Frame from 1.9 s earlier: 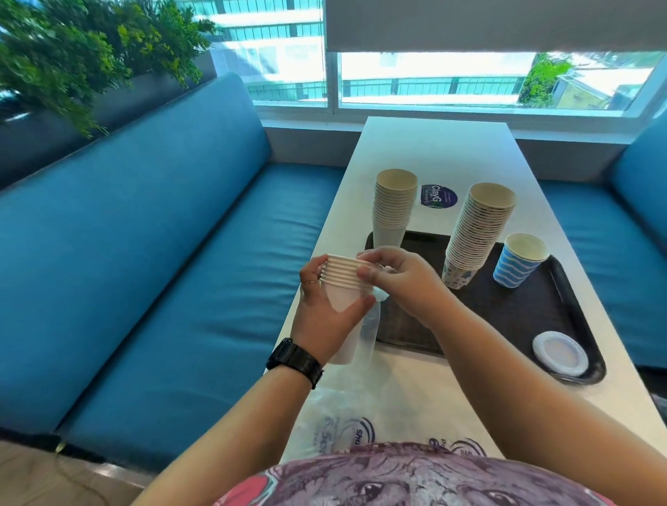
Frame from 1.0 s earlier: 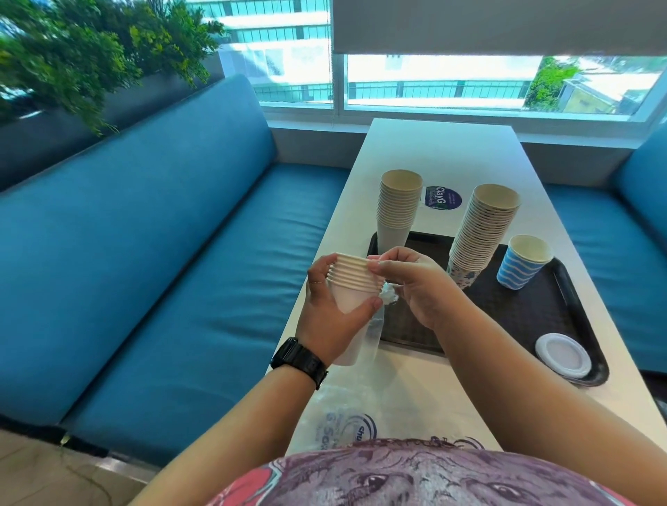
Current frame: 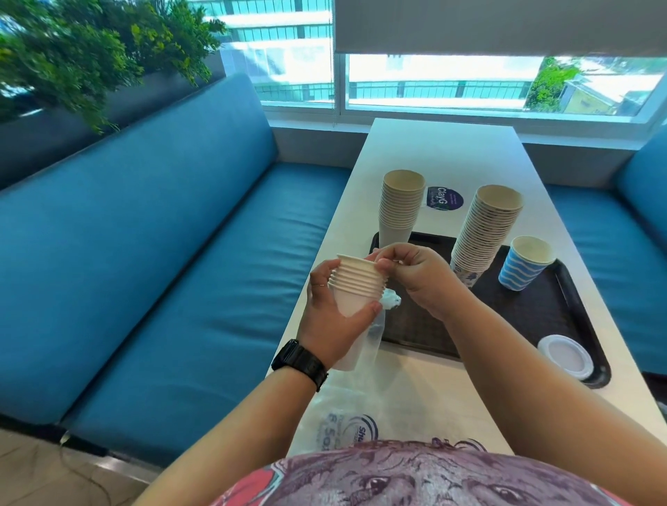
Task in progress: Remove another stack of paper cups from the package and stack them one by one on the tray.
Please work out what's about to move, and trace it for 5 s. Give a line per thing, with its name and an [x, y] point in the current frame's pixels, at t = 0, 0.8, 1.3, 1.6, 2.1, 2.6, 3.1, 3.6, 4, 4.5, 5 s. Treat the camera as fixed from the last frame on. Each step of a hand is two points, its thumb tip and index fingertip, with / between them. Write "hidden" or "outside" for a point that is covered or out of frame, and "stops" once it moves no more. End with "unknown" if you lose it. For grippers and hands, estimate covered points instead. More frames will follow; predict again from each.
white paper cup: [360, 262] [407, 138] [400, 171] [404, 174] [404, 174] [404, 174] [404, 174] hidden hidden hidden hidden
white paper cup: hidden [369, 265] [366, 261] [364, 258] [359, 263] [359, 265] [370, 257] [392, 174] [405, 144] [400, 170] [407, 171]
clear printed plastic cup bag: [354, 402] [358, 388] [356, 384] [354, 384] [354, 397] [353, 400] [353, 402] [354, 391] stops
right hand: [376, 267]/[374, 269] [412, 118]/[416, 120] [411, 187]/[400, 181] [409, 190]/[396, 174] [366, 256]/[361, 263] [370, 264]/[366, 270] [386, 236]/[382, 243] [417, 135]/[410, 140] [413, 118]/[416, 120] [407, 180]/[403, 180] [379, 232]/[375, 230]

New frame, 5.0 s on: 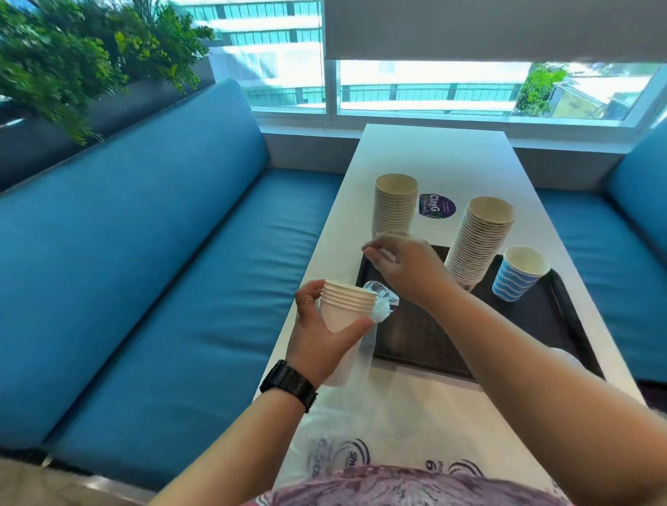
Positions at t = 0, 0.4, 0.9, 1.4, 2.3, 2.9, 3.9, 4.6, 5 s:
white paper cup: [350, 288] [351, 290] [352, 296] [367, 273] [393, 164] [392, 181] [395, 187] stops
clear printed plastic cup bag: [344, 415] [344, 424] [345, 428] [342, 428] [344, 411] [344, 411] [342, 429] [341, 428] [342, 423]
left hand: [372, 324]/[325, 283] [375, 324]/[327, 284] [370, 327]/[329, 286] [371, 335]/[328, 292] [370, 331]/[331, 289] [372, 329]/[333, 286] [377, 335]/[332, 282] [367, 335]/[333, 273] [362, 336]/[329, 278]
right hand: [368, 249]/[364, 246] [367, 297]/[362, 289] [373, 305]/[364, 298] [389, 250]/[386, 243] [403, 151]/[400, 149] [406, 195]/[396, 182] [347, 315]/[357, 312] [360, 281]/[355, 292] [364, 270]/[361, 279]

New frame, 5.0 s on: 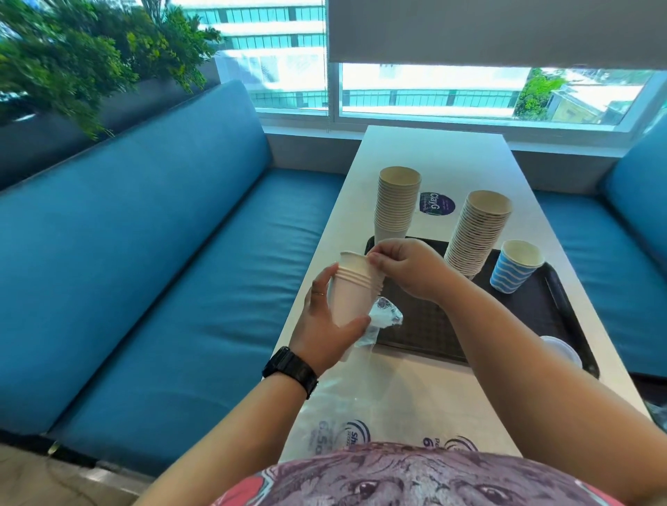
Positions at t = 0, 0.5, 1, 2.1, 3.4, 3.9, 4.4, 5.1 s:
white paper cup: [359, 265] [391, 169] [397, 158] [401, 170] [401, 170] hidden hidden hidden
white paper cup: hidden [359, 274] [365, 264] [356, 266] [378, 250] [399, 127] [394, 165] [401, 169]
clear printed plastic cup bag: [348, 398] [349, 391] [354, 372] [347, 396] [346, 398] [346, 391] stops
right hand: [369, 255]/[366, 264] [410, 128]/[406, 134] [409, 154]/[407, 154] [370, 266]/[360, 268] [402, 228]/[396, 231] [414, 92]/[420, 91] [415, 175]/[403, 169] [367, 240]/[361, 236]

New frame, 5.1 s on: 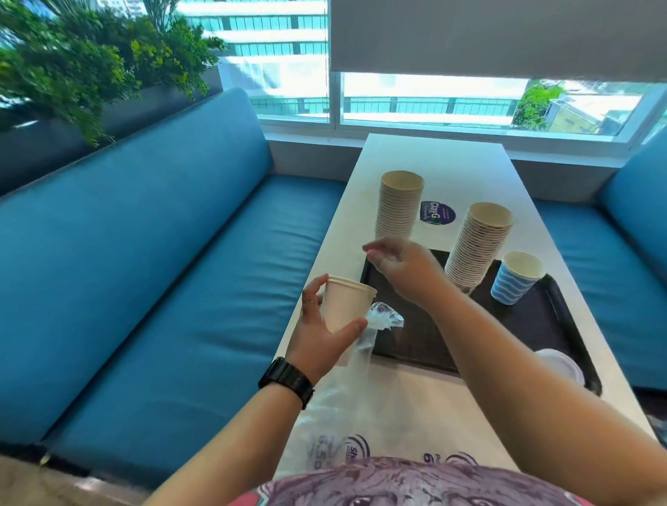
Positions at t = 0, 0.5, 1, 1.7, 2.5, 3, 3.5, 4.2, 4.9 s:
white paper cup: [352, 282] [352, 288] [366, 279] [396, 147] [398, 178] [403, 180] [403, 180] hidden hidden
white paper cup: [345, 306] [346, 311] [349, 321] [341, 313] [341, 312] [344, 309] [346, 309] [383, 191] [398, 168]
left hand: [365, 320]/[328, 275] [365, 326]/[332, 282] [366, 333]/[334, 291] [360, 326]/[325, 282] [358, 325]/[324, 283] [361, 322]/[328, 280] [363, 324]/[328, 280] [357, 323]/[321, 279] [348, 319]/[316, 280]
right hand: [368, 252]/[363, 248] [363, 290]/[359, 295] [384, 260]/[379, 265] [414, 112]/[416, 116] [415, 189]/[402, 186] [362, 246]/[357, 244] [356, 301]/[354, 295] [403, 168]/[399, 163] [414, 172]/[393, 159]

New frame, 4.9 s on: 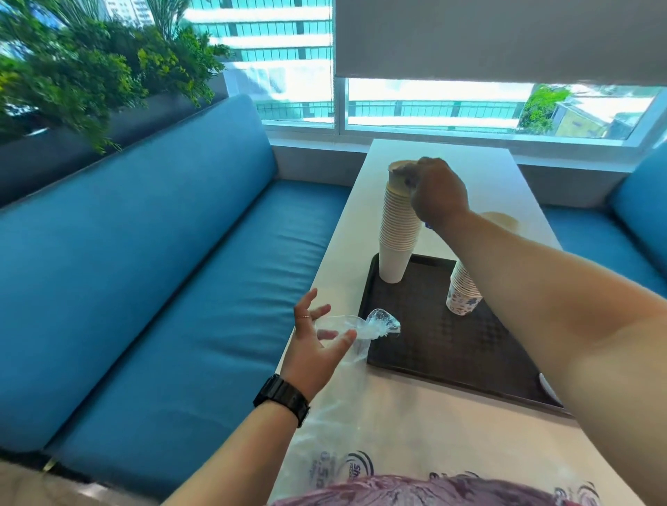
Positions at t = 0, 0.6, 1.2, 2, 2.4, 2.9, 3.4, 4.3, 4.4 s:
clear printed plastic cup bag: [342, 420] [341, 417] [348, 394] [401, 421] [428, 444] [432, 447] [427, 458] [392, 473] [389, 466]
left hand: [352, 332]/[319, 291] [347, 322]/[313, 283] [311, 251]/[277, 241] [330, 307]/[376, 327] [333, 394]/[352, 363] [325, 425]/[327, 383] [329, 462]/[333, 413] outside/[503, 457] outside/[496, 466]
right hand: [419, 181]/[397, 168] [399, 223]/[399, 184] [383, 311]/[378, 319] [476, 440]/[468, 430] [548, 435]/[553, 431] [594, 462]/[599, 459] [591, 448]/[586, 460] [521, 498]/[504, 451] [510, 499]/[500, 451]

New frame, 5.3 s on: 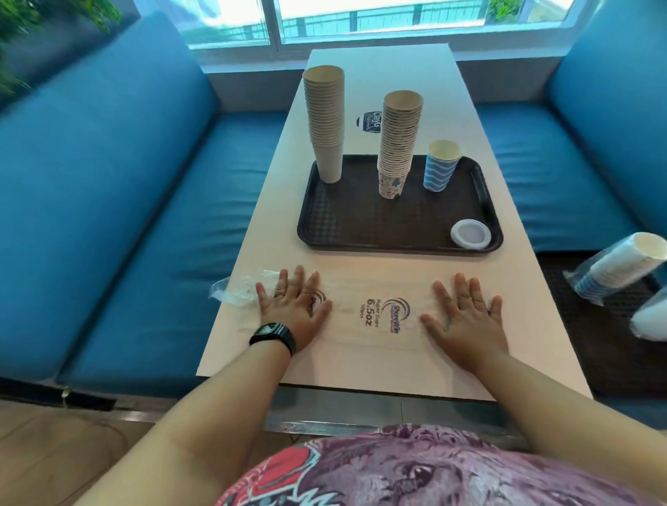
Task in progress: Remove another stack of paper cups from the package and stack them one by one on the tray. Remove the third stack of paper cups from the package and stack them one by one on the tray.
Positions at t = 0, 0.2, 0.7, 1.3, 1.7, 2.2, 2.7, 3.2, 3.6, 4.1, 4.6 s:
plastic-wrapped stack of blue-striped paper cups: [619, 267] [619, 267] [619, 267] [619, 267] [623, 267] [647, 268] [570, 179] [402, 250] [396, 273] [400, 264] [395, 263]
left hand: [328, 298]/[315, 270] [328, 295]/[318, 268] [439, 282]/[451, 267] [630, 261]/[628, 246] [639, 261]/[632, 234] outside/[661, 228] [632, 197]/[617, 133] [447, 246]/[393, 180] [430, 278]/[389, 209] [429, 272]/[371, 213] [435, 267]/[370, 213]
right hand: [427, 313]/[442, 279] [425, 312]/[441, 279] [489, 289]/[493, 284] [664, 267]/[659, 265] [657, 272]/[647, 264] outside [632, 172]/[641, 160] [434, 215]/[433, 222] [404, 233]/[385, 221] [399, 178]/[398, 176] [443, 181]/[444, 175]

